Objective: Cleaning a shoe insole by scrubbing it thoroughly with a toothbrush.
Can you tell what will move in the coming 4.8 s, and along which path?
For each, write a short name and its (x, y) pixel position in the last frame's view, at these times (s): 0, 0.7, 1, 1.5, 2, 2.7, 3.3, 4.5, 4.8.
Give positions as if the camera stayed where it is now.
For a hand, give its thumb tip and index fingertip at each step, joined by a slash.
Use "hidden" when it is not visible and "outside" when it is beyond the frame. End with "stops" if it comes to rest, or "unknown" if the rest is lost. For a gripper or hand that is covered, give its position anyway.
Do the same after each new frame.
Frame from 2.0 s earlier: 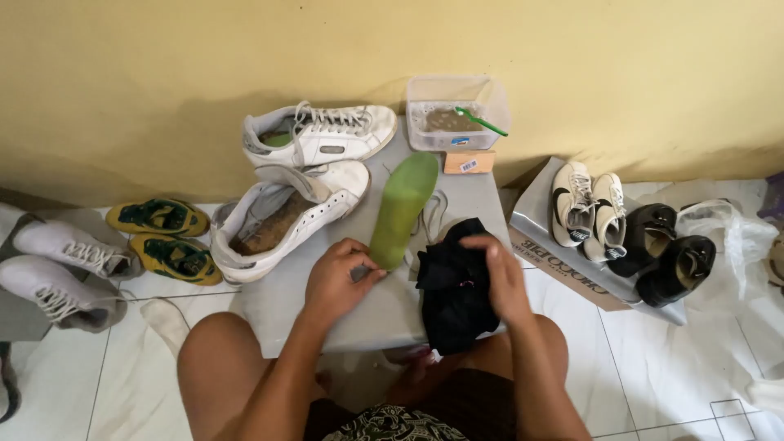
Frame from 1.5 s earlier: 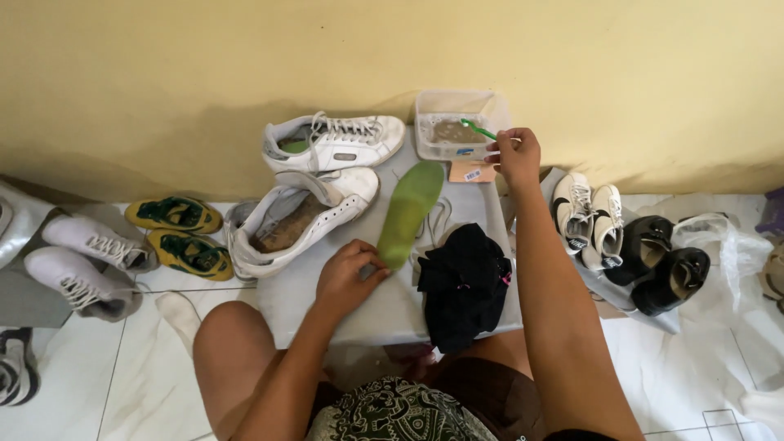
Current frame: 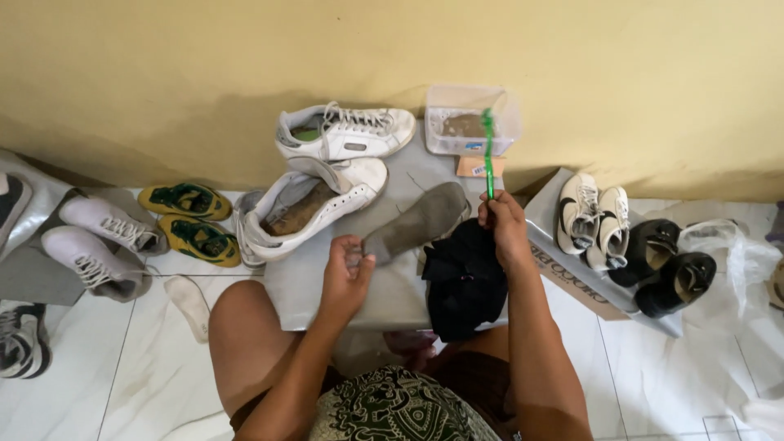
green and grey shoe insole: (414, 225) (397, 206) (404, 216) stops
green toothbrush: (489, 157) (452, 202) (442, 199) (446, 197) (439, 203) (445, 199) (448, 198) (457, 195) (459, 196)
left hand: (374, 256)/(360, 243) (385, 253)/(374, 235) (383, 259)/(376, 234) (382, 257)/(381, 231) stops
right hand: (494, 200)/(482, 197) (467, 220)/(461, 210) (467, 213)/(459, 202) (469, 211)/(460, 201) (458, 215)/(450, 206) (461, 218)/(455, 205) (463, 214)/(456, 200) (474, 210)/(466, 197) (474, 211)/(467, 199)

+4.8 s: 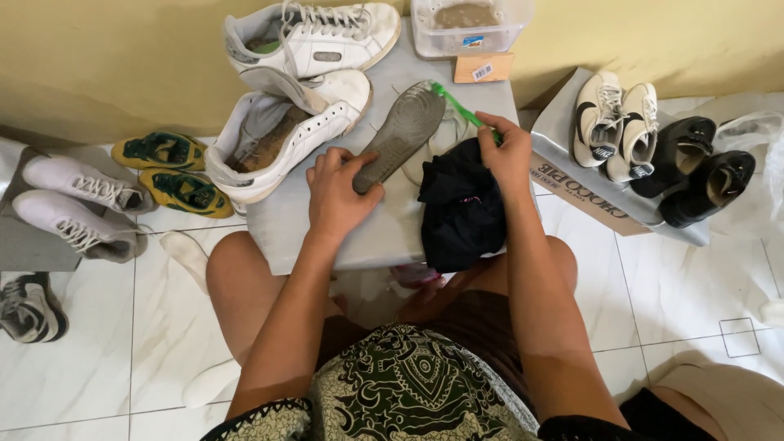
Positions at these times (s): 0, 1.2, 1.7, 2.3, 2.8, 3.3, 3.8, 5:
green toothbrush: (466, 113) (475, 111) (478, 111) (481, 109) stops
right hand: (485, 131)/(477, 117) (505, 121)/(492, 109) (512, 120)/(497, 108) (512, 119)/(498, 108) (515, 118)/(499, 108) (514, 119)/(499, 108) (520, 119)/(503, 113) (521, 120)/(502, 114)

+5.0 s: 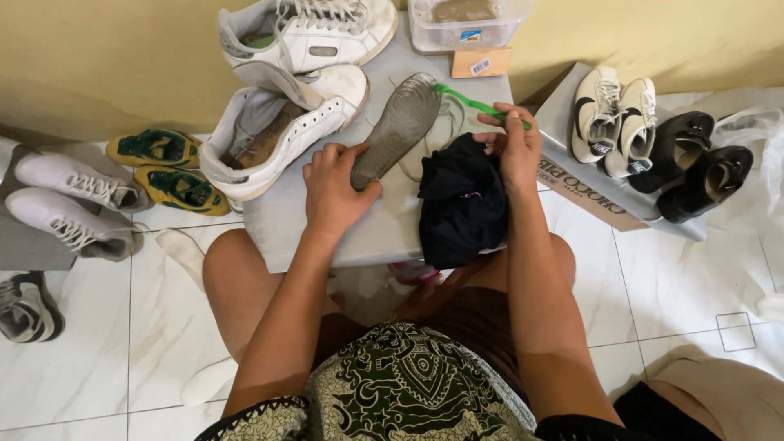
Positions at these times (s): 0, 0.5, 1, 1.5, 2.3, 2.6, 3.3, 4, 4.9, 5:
green toothbrush: (481, 107) (478, 104) (474, 107) (467, 110) (462, 111) (470, 106) (469, 110) (472, 114) (476, 115) (479, 113)
right hand: (519, 113)/(500, 107) (511, 114)/(495, 106) (508, 114)/(491, 106) (501, 116)/(484, 108) (496, 116)/(480, 108) (502, 115)/(486, 105) (504, 116)/(487, 109) (510, 117)/(492, 113) (515, 117)/(497, 113) (518, 115)/(501, 112)

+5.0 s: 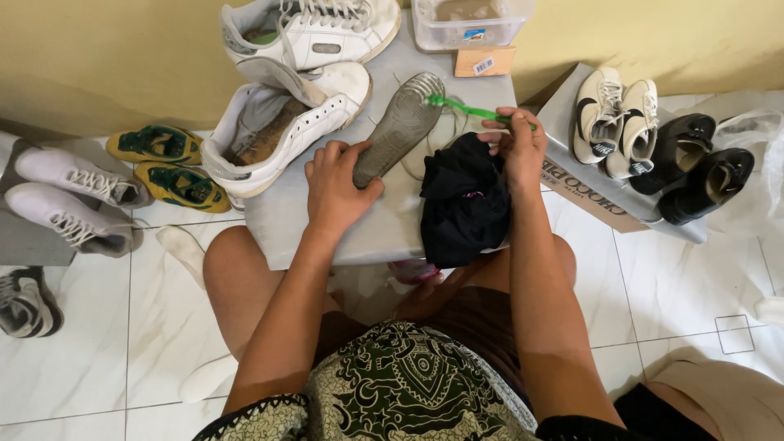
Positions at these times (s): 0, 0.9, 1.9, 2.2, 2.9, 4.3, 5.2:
green toothbrush: (481, 113) (489, 115) (491, 113) (484, 124) (486, 111) (477, 113) (458, 119)
right hand: (521, 115)/(504, 111) (532, 115)/(512, 113) (535, 115)/(513, 115) (529, 116)/(508, 120) (527, 114)/(506, 112) (518, 114)/(498, 113) (496, 116)/(478, 113)

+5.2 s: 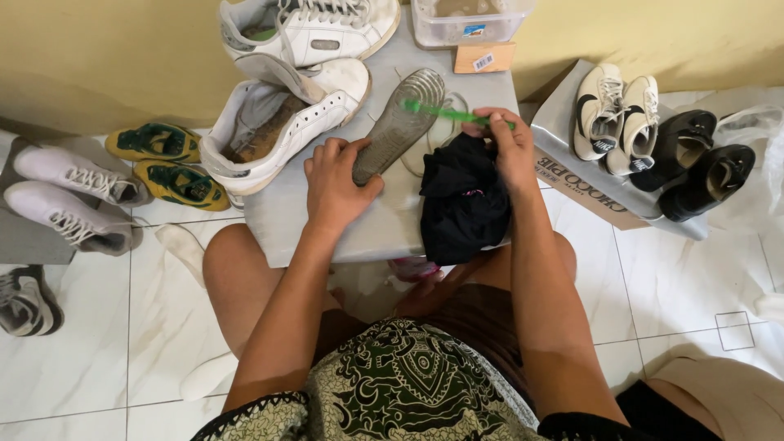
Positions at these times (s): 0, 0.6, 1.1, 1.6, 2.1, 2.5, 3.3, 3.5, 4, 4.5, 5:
green toothbrush: (458, 115) (453, 107) (473, 91) outside (523, 14) (510, 64) (454, 108) (450, 105) (446, 110) (452, 120) (458, 118)
right hand: (496, 113)/(478, 110) (482, 115)/(467, 105) (519, 94)/(496, 91) outside (548, 28)/(538, 20) (564, 70)/(547, 72) (483, 102)/(470, 104) (478, 103)/(465, 101) (474, 103)/(460, 106) (494, 100)/(473, 110) (501, 99)/(480, 109)

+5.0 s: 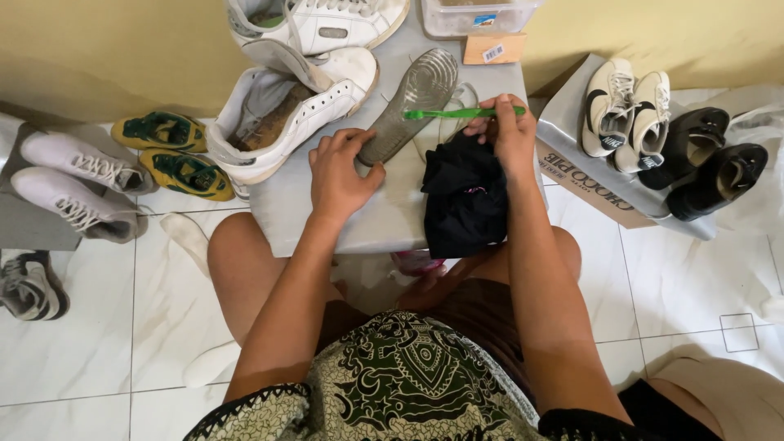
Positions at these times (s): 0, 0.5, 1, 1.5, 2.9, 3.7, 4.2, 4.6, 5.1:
green toothbrush: (464, 113) (470, 107) (464, 95) (474, 96) (491, 112) (483, 105) (468, 121) (476, 112) (463, 119)
right hand: (508, 95)/(486, 104) (516, 94)/(494, 101) (502, 94)/(485, 95) (520, 94)/(497, 95) (542, 102)/(517, 107) (533, 97)/(509, 100) (513, 98)/(492, 110) (526, 96)/(503, 102) (504, 96)/(485, 108)

